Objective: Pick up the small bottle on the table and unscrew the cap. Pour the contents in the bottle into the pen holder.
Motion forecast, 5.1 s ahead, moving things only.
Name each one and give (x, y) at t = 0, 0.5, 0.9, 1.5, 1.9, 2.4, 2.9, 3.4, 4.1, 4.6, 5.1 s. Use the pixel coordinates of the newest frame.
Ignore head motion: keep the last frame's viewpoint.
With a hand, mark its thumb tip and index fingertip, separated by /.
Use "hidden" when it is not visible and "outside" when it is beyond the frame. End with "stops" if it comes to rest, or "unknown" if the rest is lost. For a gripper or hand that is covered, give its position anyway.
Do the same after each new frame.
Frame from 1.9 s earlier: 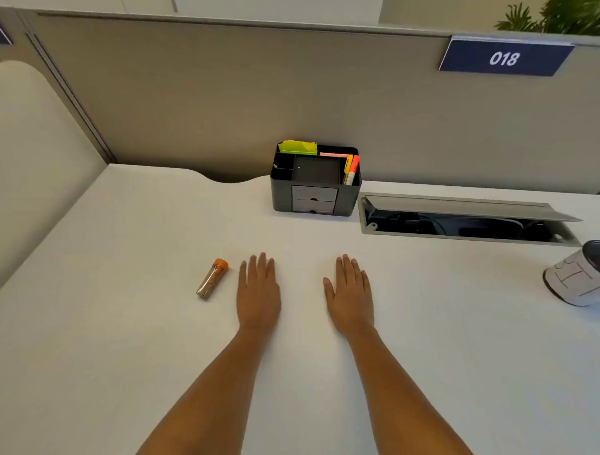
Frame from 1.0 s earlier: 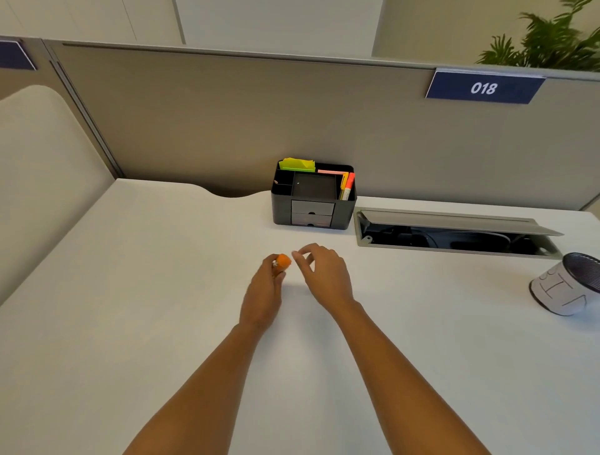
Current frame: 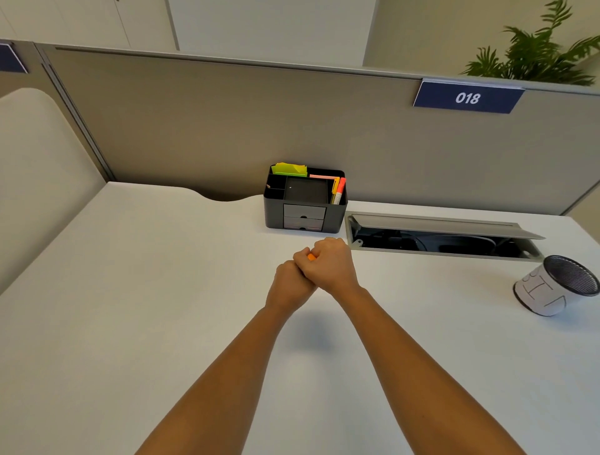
small clear bottle: hidden hidden hidden (296, 248) (299, 245) (310, 246) (353, 232) (500, 239) (585, 277) (590, 275) (590, 277)
orange bottle cap: (310, 256) (318, 264) (316, 250) (323, 245) (315, 240) (328, 248) (341, 255) (394, 260) (413, 277) (412, 282) (410, 282)
left hand: (315, 269)/(315, 266) (321, 296)/(333, 276) (328, 269)/(322, 273) (312, 243)/(312, 230) (314, 241)/(314, 234) (320, 245)/(320, 240) (347, 250)/(343, 247) (398, 257)/(393, 250) (418, 275)/(416, 268) (418, 281)/(415, 275) (418, 283)/(413, 275)
right hand: (302, 250)/(317, 269) (306, 260)/(325, 273) (298, 253)/(306, 253) (325, 240)/(319, 233) (317, 240)/(320, 235) (310, 248)/(313, 238) (355, 225)/(358, 217) (503, 233)/(495, 226) (597, 281)/(596, 266) (584, 273)/(594, 263) (580, 274)/(588, 268)

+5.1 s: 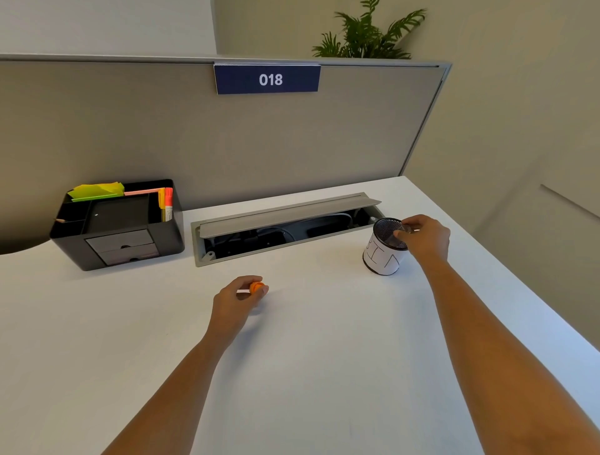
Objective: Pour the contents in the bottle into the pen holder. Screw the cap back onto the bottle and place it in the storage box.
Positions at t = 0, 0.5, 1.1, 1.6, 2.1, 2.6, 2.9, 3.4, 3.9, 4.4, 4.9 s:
small clear bottle: (405, 232) (407, 233) (401, 232) (345, 213) (201, 245) (148, 257) (122, 265) (124, 285) (118, 284) (108, 291) (100, 288)
orange bottle cap: (257, 287) (258, 290) (257, 284) (252, 260) (219, 263) (183, 266) (159, 268) (136, 254) (107, 273) (114, 278) (105, 271)
left hand: (263, 286)/(260, 277) (274, 289)/(261, 280) (271, 285)/(263, 273) (258, 255)/(268, 252) (211, 235)/(220, 237) (155, 251)/(177, 263) (134, 256)/(157, 270) (135, 284)/(140, 282) (127, 287)/(131, 276) (106, 285)/(129, 273) (96, 279)/(124, 280)
right hand: (397, 231)/(404, 223) (413, 228)/(419, 218) (411, 226)/(417, 218) (351, 220)/(345, 220) (218, 251)/(210, 249) (158, 285)/(152, 256) (152, 272)/(161, 258) (129, 254)/(140, 246) (101, 272)/(117, 267) (108, 279)/(100, 263) (90, 299)/(102, 258)

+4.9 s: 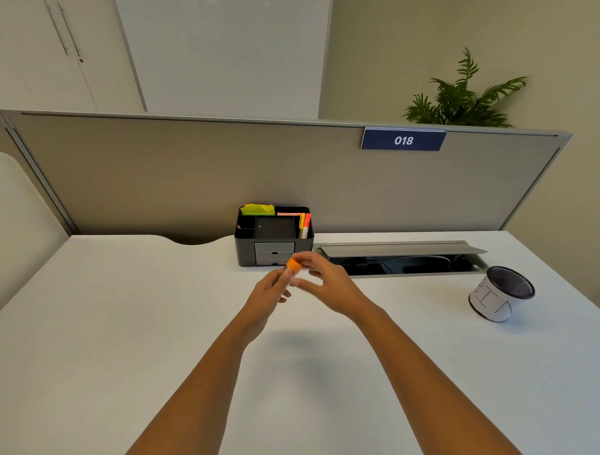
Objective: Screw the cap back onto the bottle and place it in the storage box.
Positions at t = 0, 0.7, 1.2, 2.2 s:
small clear bottle: (287, 277) (293, 273) (280, 247) (275, 226)
orange bottle cap: (294, 265) (300, 256) (293, 246) (286, 225)
left hand: (290, 270)/(298, 275) (294, 263)/(305, 269) (277, 240)/(275, 242) (267, 222)/(259, 215)
right hand: (290, 282)/(293, 256) (275, 285)/(298, 246) (293, 245)/(294, 236) (285, 226)/(288, 216)

